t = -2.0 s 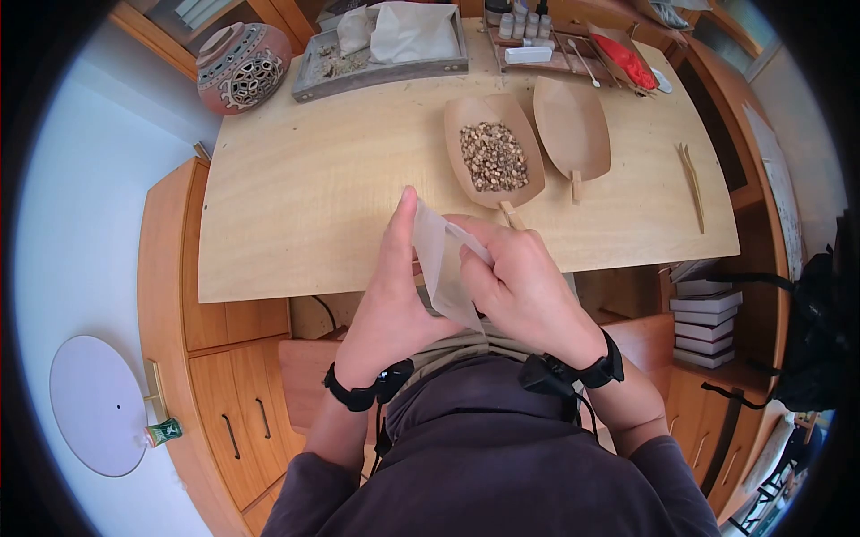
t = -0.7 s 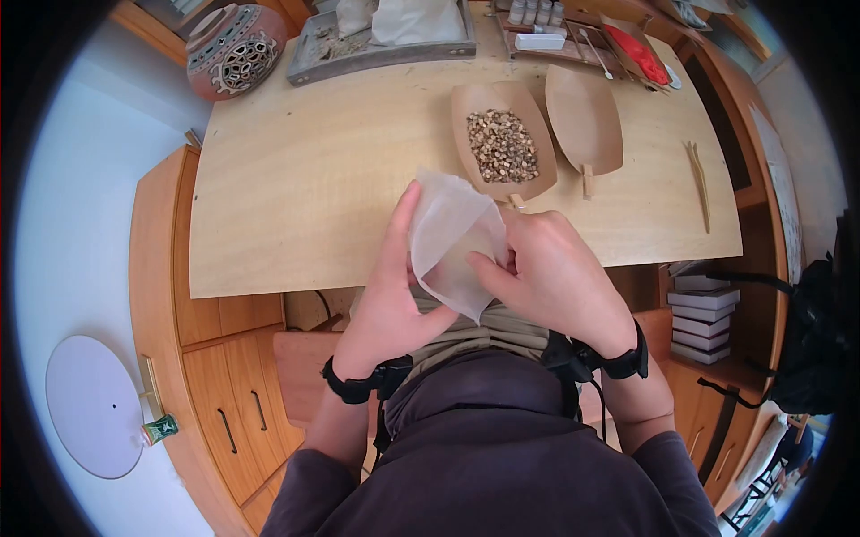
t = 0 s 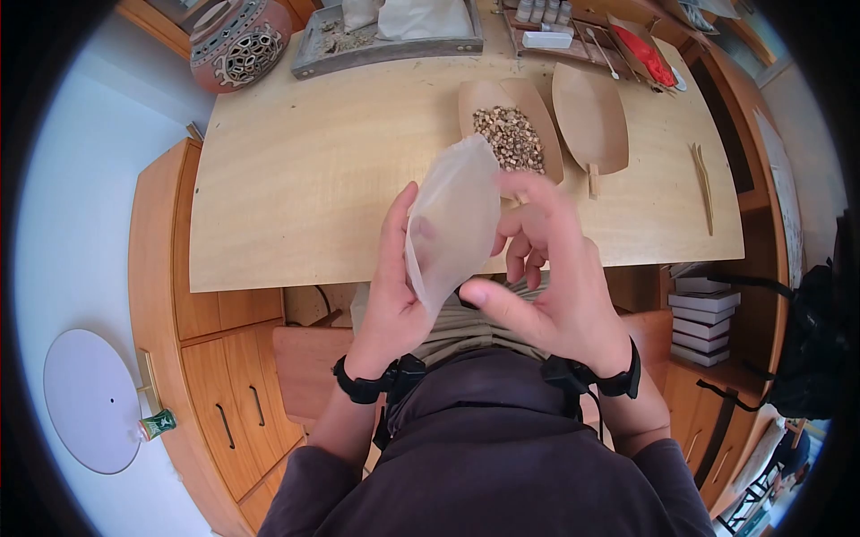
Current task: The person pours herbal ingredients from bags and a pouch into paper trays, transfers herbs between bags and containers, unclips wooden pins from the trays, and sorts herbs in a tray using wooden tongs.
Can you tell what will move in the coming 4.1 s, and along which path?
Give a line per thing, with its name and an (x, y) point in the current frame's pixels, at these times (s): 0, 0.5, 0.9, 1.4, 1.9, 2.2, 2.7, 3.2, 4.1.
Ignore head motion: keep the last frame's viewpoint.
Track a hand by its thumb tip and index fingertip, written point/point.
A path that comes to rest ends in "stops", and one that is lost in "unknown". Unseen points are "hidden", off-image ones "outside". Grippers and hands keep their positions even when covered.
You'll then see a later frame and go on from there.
translucent white pouch: (451, 223) (471, 235) (454, 269) (434, 268) (422, 224) (405, 214) (404, 213) (384, 204) (396, 205)
brown paper tray with wooden clip: (511, 134) (511, 134) (511, 134) (511, 134) (511, 134) (511, 134) (502, 148) (503, 185) (523, 212)
chopped dried herbs: (511, 138) (511, 138) (511, 138) (511, 138) (511, 138) (511, 138) (503, 155) (504, 189) (528, 214)
left hand: (461, 278)/(410, 187) (471, 301)/(412, 192) (469, 368)/(426, 195) (477, 346)/(405, 184) (461, 275)/(384, 150) (450, 257)/(370, 148) (452, 257)/(373, 150) (435, 243)/(358, 151) (444, 243)/(375, 152)
right hand: (473, 284)/(503, 171) (466, 316)/(470, 300) (479, 348)/(481, 338) (480, 331)/(484, 325) (493, 285)/(482, 237) (530, 219)/(538, 179) (534, 225)/(519, 207) (571, 263)/(597, 207) (556, 292)/(588, 193)

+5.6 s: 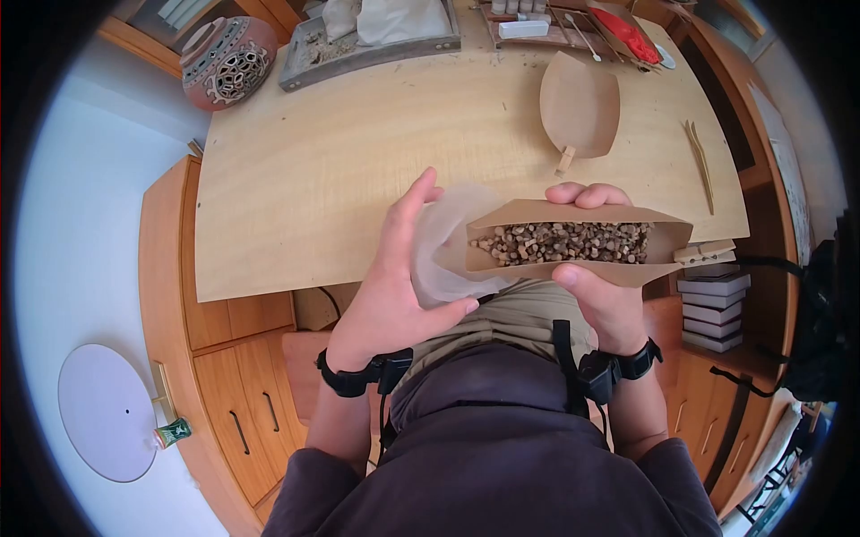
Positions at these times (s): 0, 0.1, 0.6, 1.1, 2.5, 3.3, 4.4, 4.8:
translucent white pouch: (447, 247) (447, 249) (445, 244) (421, 222) (405, 195) (434, 285) (454, 216) (461, 224)
brown paper tray with wooden clip: (575, 242) (571, 243) (561, 234) (524, 182) (471, 100) (448, 97) stops
chopped dried herbs: (562, 243) (557, 244) (533, 236) (453, 211) (405, 197) (441, 281) (455, 218) (461, 230)
left hand: (467, 300)/(425, 171) (467, 297)/(428, 172) (480, 300)/(431, 172) (469, 262)/(413, 143) (448, 244)/(384, 144) (430, 347)/(429, 182) (395, 231)/(398, 228) (402, 242)/(402, 237)
right hand: (549, 275)/(582, 195) (542, 275)/(575, 197) (509, 275)/(532, 185) (471, 247)/(490, 177) (489, 154)/(531, 98) (491, 266)/(483, 228) (529, 217)/(532, 210) (524, 231)/(524, 221)

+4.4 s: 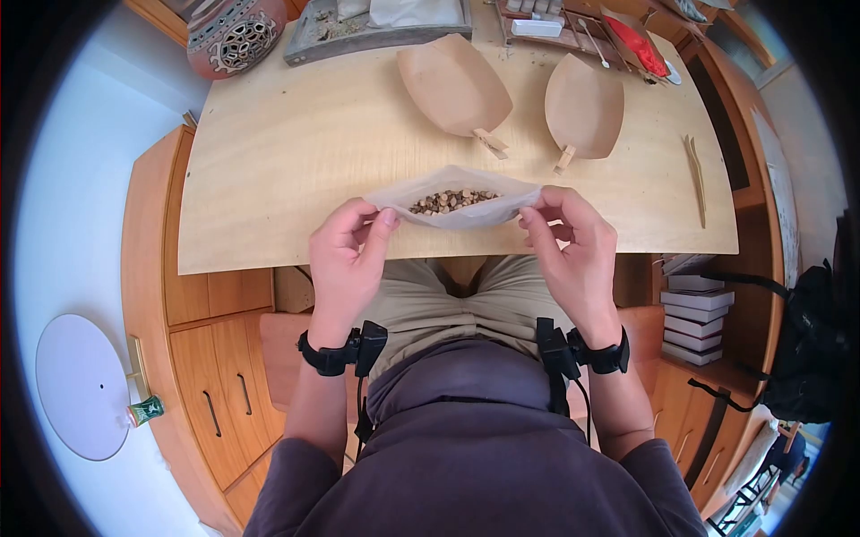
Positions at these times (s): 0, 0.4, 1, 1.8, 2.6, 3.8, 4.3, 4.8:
translucent white pouch: (453, 200) (458, 210) (459, 215) (564, 159) (678, 55) (669, 47) (664, 29) (664, 29)
chopped dried herbs: (453, 203) (457, 217) (458, 222) (544, 184) (662, 60) hidden hidden hidden
left hand: (389, 212)/(392, 210) (394, 224)/(395, 220) (394, 225)/(393, 221) (404, 213)/(404, 191) (411, 222)/(411, 216) (409, 220)/(411, 214) (405, 219)/(408, 214) (398, 211)/(403, 205)
right hand: (527, 210)/(530, 202) (519, 224)/(520, 214) (521, 235)/(525, 225) (588, 217)/(586, 201) (691, 70)/(684, 83) (667, 52)/(672, 52) (684, 104)/(680, 104) (610, 166)/(614, 177)

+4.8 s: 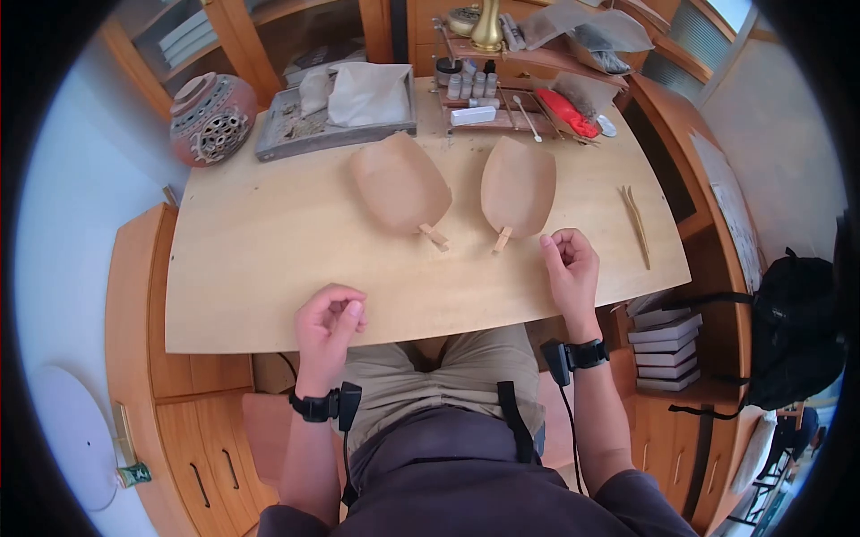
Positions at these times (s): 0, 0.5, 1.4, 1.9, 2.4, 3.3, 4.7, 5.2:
brown paper tray with wooden clip: (400, 184) (400, 184) (400, 184) (401, 183) (353, 180) (328, 188) (371, 223) (373, 225)
left hand: (358, 304)/(361, 298) (349, 296)/(356, 293) (380, 234)/(388, 249) (393, 222)/(399, 247) (349, 233)/(357, 254) (332, 245)/(328, 273) (333, 256)/(332, 283) (340, 259)/(346, 288)

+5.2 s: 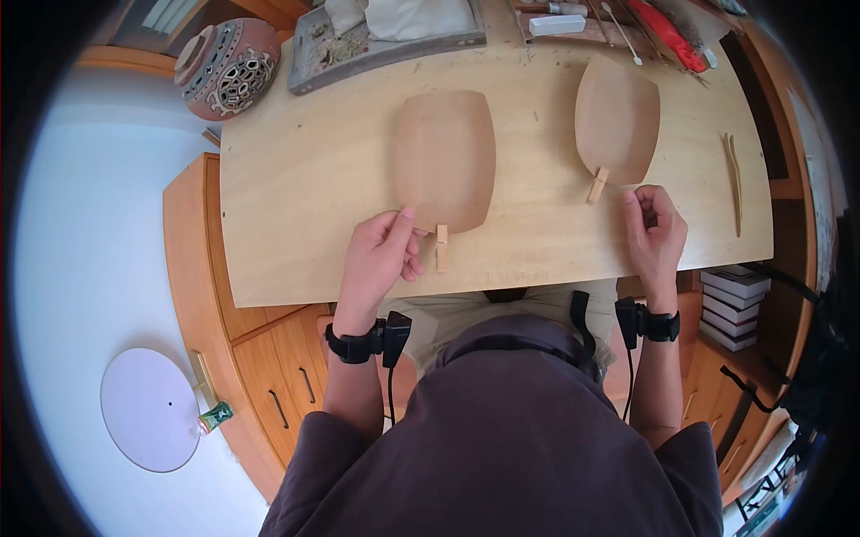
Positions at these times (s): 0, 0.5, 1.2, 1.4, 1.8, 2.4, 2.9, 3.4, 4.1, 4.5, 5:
brown paper tray with wooden clip: (445, 161) (429, 141) (421, 157) stops
brown paper tray with wooden clip: (617, 121) (617, 121) (617, 121) (617, 121) (617, 117) (585, 120) (531, 155) stops
left hand: (409, 206)/(419, 235) (414, 214)/(417, 243) (395, 211)/(399, 240) (371, 230)/(379, 252) outside outside/(334, 526) outside/(325, 504) outside outside (350, 536)/(333, 499) (333, 317)/(350, 317)
right hand: (629, 192)/(633, 201) (629, 192)/(635, 202) (631, 191)/(635, 200) (631, 191)/(634, 200) (641, 182)/(639, 187) (612, 174)/(617, 151) (565, 204)/(576, 174) (603, 191)/(605, 174) stops

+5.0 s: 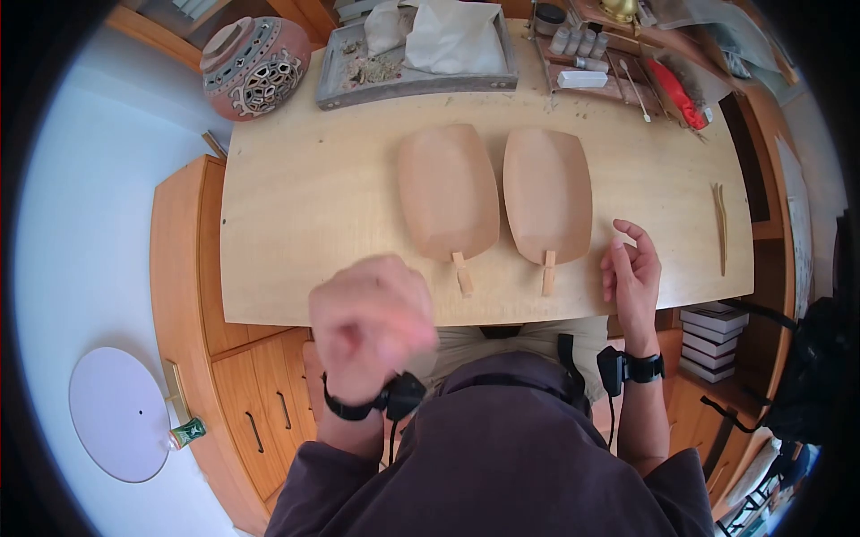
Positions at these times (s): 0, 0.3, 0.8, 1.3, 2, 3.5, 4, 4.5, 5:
brown paper tray without clip: hidden hidden hidden hidden hidden (695, 202) (593, 202) (536, 198) (449, 187)
left hand: (414, 338)/(422, 339) (396, 261)/(390, 279) (416, 266)/(404, 284) (417, 270)/(401, 286) (412, 267)/(397, 284) (414, 259)/(405, 277) (416, 261)/(406, 277) (419, 260)/(408, 275) (405, 251)/(395, 241)
right hand: (615, 237)/(613, 223) (613, 238)/(612, 225) (630, 233)/(625, 239) unknown

